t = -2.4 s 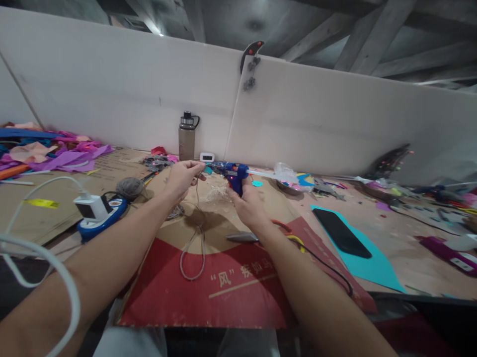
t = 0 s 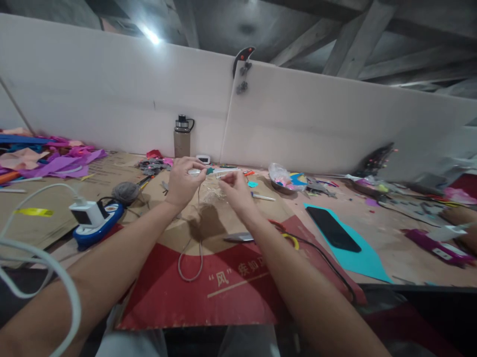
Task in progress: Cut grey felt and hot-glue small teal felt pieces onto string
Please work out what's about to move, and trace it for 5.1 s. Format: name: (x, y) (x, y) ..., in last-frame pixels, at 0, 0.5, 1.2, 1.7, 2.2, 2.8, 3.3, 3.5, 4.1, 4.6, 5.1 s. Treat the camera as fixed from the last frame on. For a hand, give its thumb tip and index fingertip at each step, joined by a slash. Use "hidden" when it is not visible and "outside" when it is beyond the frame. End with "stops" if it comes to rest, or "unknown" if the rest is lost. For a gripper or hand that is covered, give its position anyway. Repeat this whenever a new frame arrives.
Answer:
small teal felt piece: (209, 171) (209, 173) (213, 173) (214, 174) (214, 175) (214, 175) (213, 174) (214, 174) (214, 175) (214, 177) (224, 175)
left hand: (204, 170)/(205, 171) (208, 169)/(206, 171) (213, 171)/(212, 171) (212, 174)/(215, 173) (216, 171)/(213, 175) (214, 176)/(215, 175) (214, 174)/(214, 174) (216, 172)/(216, 172) (214, 176)/(214, 175) (212, 178)/(214, 177) (192, 168)/(194, 162)
right hand: (222, 180)/(227, 177) (213, 174)/(216, 172) (219, 172)/(217, 177) (221, 171)/(218, 176) (219, 175)/(219, 174) (218, 174)/(218, 175) (217, 175)/(217, 174) (218, 176)/(216, 176) (217, 175)/(218, 175) (217, 177)/(216, 176) (230, 172)/(228, 174)

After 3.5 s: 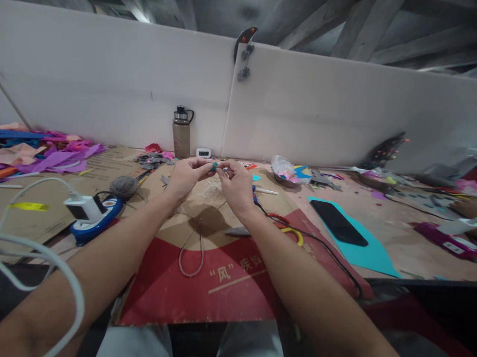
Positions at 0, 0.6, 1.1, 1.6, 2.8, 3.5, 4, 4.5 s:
small teal felt piece: (214, 167) (214, 168) (214, 169) (224, 168) (222, 170) (215, 175) stops
left hand: (216, 165)/(216, 165) (214, 168)/(214, 168) (212, 171)/(214, 170) (191, 160)/(193, 155) (193, 160)/(197, 158) (196, 163)/(193, 165) (211, 171)/(212, 173) (215, 176)/(214, 174)
right hand: (218, 168)/(217, 169) (218, 167)/(219, 168) (218, 169)/(216, 169) (231, 164)/(229, 167) (228, 169)/(227, 170) (221, 173)/(219, 175) stops

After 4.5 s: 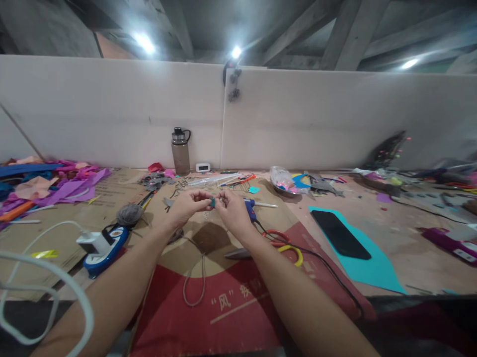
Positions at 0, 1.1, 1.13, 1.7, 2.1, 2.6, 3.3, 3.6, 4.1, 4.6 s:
small teal felt piece: (212, 202) (212, 204) (212, 204) (213, 204) (215, 204) (215, 204) (208, 197) (208, 195) (194, 185) (187, 181)
left hand: (213, 201)/(213, 198) (214, 204)/(214, 199) (214, 204)/(214, 199) (213, 202)/(213, 203) (212, 205)/(215, 204) (213, 204)/(215, 205) (209, 195)/(207, 197) (208, 191)/(205, 193) (191, 182)/(188, 182) (183, 177)/(183, 179)
right hand: (217, 199)/(216, 201) (217, 198)/(216, 202) (217, 198)/(217, 202) (219, 199)/(216, 200) (218, 198)/(216, 201) (217, 198)/(215, 200) (216, 199)/(214, 200) (214, 198)/(213, 203) (198, 219)/(198, 227) (243, 210)/(248, 211)

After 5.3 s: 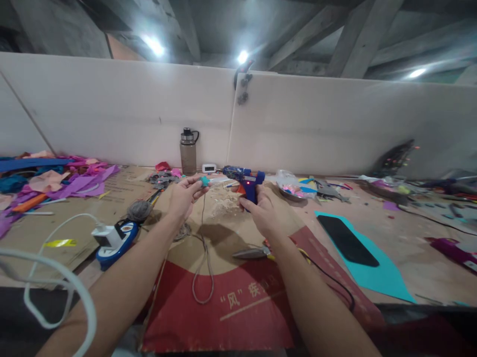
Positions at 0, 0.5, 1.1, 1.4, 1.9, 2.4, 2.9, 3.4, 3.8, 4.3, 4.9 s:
blue hot glue gun: (248, 179) (237, 189) (235, 190) (234, 190) (250, 183) (242, 208) (253, 218) stops
small teal felt piece: (205, 181) (208, 184) (210, 185) (209, 185) (209, 185) (214, 186) (215, 187) (216, 189) stops
grey yarn string: (205, 246) (206, 246) (205, 246) (205, 246) (204, 245) (206, 245) (208, 260) stops
left hand: (203, 181)/(201, 179) (207, 183)/(203, 182) (210, 184)/(205, 183) (209, 183)/(205, 183) (209, 183)/(206, 184) (212, 186)/(210, 185) (211, 186)/(212, 185) (216, 188)/(215, 189) stops
right hand: (242, 197)/(241, 188) (235, 202)/(232, 196) (234, 203)/(231, 197) (233, 203)/(231, 198) (245, 194)/(244, 190) (247, 203)/(251, 204) (216, 194)/(224, 187) (222, 191)/(221, 192) (223, 190)/(223, 191) (222, 191)/(223, 194) (220, 193)/(221, 196)

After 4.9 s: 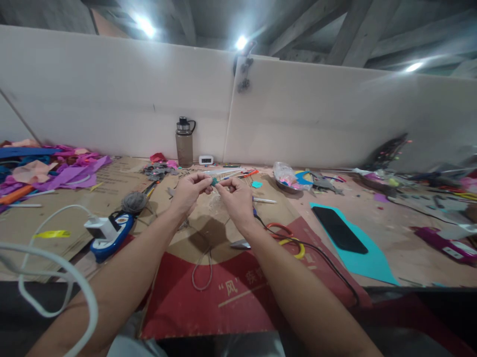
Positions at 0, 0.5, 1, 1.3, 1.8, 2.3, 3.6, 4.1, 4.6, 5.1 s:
blue hot glue gun: (254, 208) (254, 208) (254, 208) (254, 208) (254, 208) (254, 208) (236, 180) (232, 182) stops
small teal felt piece: (215, 181) (215, 186) (218, 188) (220, 189) (205, 178) (182, 165) (203, 174) stops
left hand: (214, 180)/(212, 181) (214, 186)/(213, 185) (217, 185)/(217, 188) (219, 187)/(220, 187) (205, 176)/(204, 178) (179, 164)/(179, 165) (200, 171)/(199, 173) (204, 172)/(202, 174) stops
right hand: (218, 184)/(219, 187) (219, 182)/(219, 182) (221, 184)/(220, 186) (222, 185)/(222, 188) (211, 193)/(210, 191) (197, 217)/(198, 217) (230, 192)/(228, 187) stops

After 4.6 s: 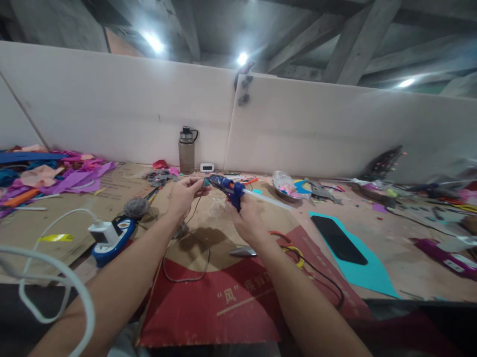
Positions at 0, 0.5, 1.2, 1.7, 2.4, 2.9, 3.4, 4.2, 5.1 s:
blue hot glue gun: (233, 190) (233, 191) (234, 190) (233, 191) (242, 202) (251, 212) stops
small teal felt piece: (206, 182) (206, 182) (205, 181) (204, 182) (207, 183) (210, 185) (217, 192) (218, 193) (214, 191)
left hand: (206, 179)/(204, 181) (206, 180)/(203, 181) (204, 178)/(203, 179) (204, 178)/(202, 179) (205, 181)/(205, 182) (208, 185)/(210, 183) (219, 189)/(218, 188) (219, 193)/(221, 191) (214, 187)/(213, 189)
right hand: (229, 201)/(226, 195) (229, 202)/(227, 194) (230, 201)/(227, 193) (229, 202)/(227, 196) (242, 206)/(248, 207) (210, 190)/(218, 186) (221, 186)/(219, 188) (222, 186)/(221, 191) (219, 189)/(220, 195)

